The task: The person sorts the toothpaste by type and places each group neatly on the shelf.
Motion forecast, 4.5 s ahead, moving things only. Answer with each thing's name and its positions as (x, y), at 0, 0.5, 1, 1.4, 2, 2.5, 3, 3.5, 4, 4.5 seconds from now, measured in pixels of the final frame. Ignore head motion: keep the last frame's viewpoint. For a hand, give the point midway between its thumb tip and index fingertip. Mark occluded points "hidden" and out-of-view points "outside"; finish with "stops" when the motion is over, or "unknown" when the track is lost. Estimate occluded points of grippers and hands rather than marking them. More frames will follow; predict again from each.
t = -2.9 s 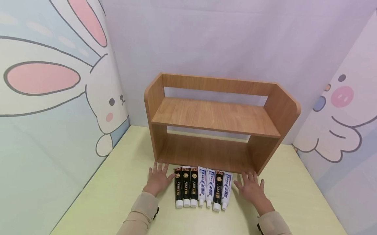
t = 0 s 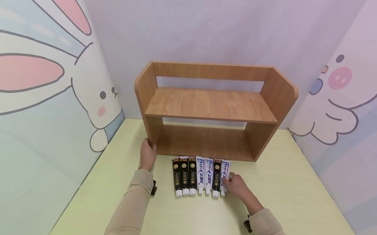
white and blue toothpaste tube: (224, 177) (224, 177) (225, 176) (225, 176) (227, 176) (230, 177) (233, 173) (236, 166) (241, 160) (245, 154)
right hand: (228, 180) (226, 182) (226, 184) (226, 184) (229, 185) (233, 185) (237, 182) (240, 176) (244, 170) (249, 163)

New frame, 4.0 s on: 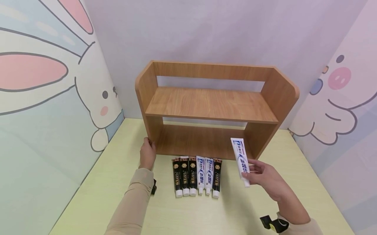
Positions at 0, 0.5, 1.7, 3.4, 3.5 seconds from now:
white and blue toothpaste tube: (242, 160) (245, 153) (250, 132) hidden hidden
right hand: (245, 170) (250, 163) (254, 139) unknown

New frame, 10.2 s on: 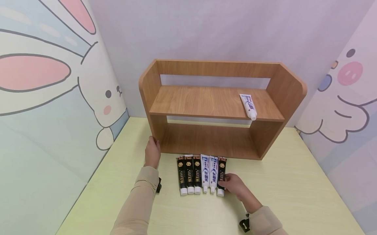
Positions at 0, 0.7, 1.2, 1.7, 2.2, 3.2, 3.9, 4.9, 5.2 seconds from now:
black toothpaste tube: (221, 176) (222, 176) (223, 176) (226, 174) (230, 170) (237, 157) (235, 150) (233, 145) (233, 145)
right hand: (223, 183) (222, 185) (225, 184) (228, 182) (232, 177) (237, 164) (238, 157) (238, 152) (237, 151)

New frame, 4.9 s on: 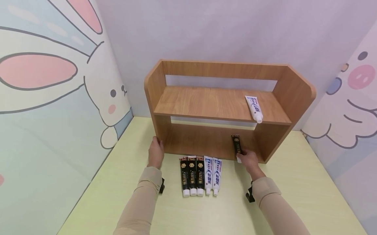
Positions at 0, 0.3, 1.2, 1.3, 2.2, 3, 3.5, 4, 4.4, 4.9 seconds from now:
right hand: (242, 154) (241, 153) (241, 153) (242, 153) (245, 152) (236, 159) (231, 163) (228, 167) (225, 172) (222, 178)

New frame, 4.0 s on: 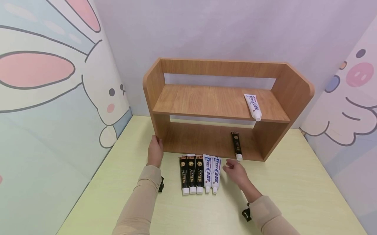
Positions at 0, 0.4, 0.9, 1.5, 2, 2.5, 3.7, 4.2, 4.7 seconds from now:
white and blue toothpaste tube: (216, 174) (216, 174) (216, 174) (215, 174) (216, 174) (216, 173) (217, 171) (220, 167) (222, 164)
right hand: (227, 166) (224, 171) (221, 176) (216, 182) (215, 183) (218, 181) (220, 179) (222, 176) (225, 172)

